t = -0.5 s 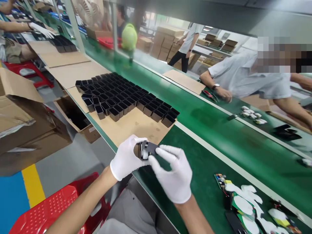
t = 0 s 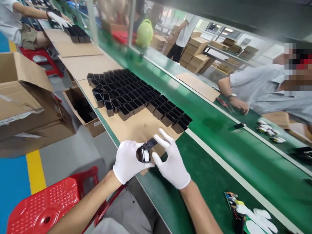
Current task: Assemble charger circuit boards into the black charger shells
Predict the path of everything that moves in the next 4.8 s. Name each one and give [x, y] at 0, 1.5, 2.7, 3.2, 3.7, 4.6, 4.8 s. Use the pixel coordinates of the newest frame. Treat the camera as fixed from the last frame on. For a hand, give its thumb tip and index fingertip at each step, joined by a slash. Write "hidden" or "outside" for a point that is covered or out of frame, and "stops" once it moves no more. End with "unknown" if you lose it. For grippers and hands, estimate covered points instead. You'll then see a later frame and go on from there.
black charger shell: [140, 155] [140, 156] [143, 153] [146, 151] [149, 148] [152, 149] [153, 149]
charger circuit board with black end cap: [147, 151] [146, 154] [152, 149] [152, 146] stops
left hand: [149, 159]/[145, 149] [149, 161]/[145, 147] [144, 160]/[139, 142] [139, 152]/[136, 141] [150, 152]/[150, 140] [152, 148]/[153, 147] [151, 149]/[153, 141]
right hand: [153, 152]/[151, 138] [152, 156]/[149, 148] [151, 152]/[152, 147] unknown

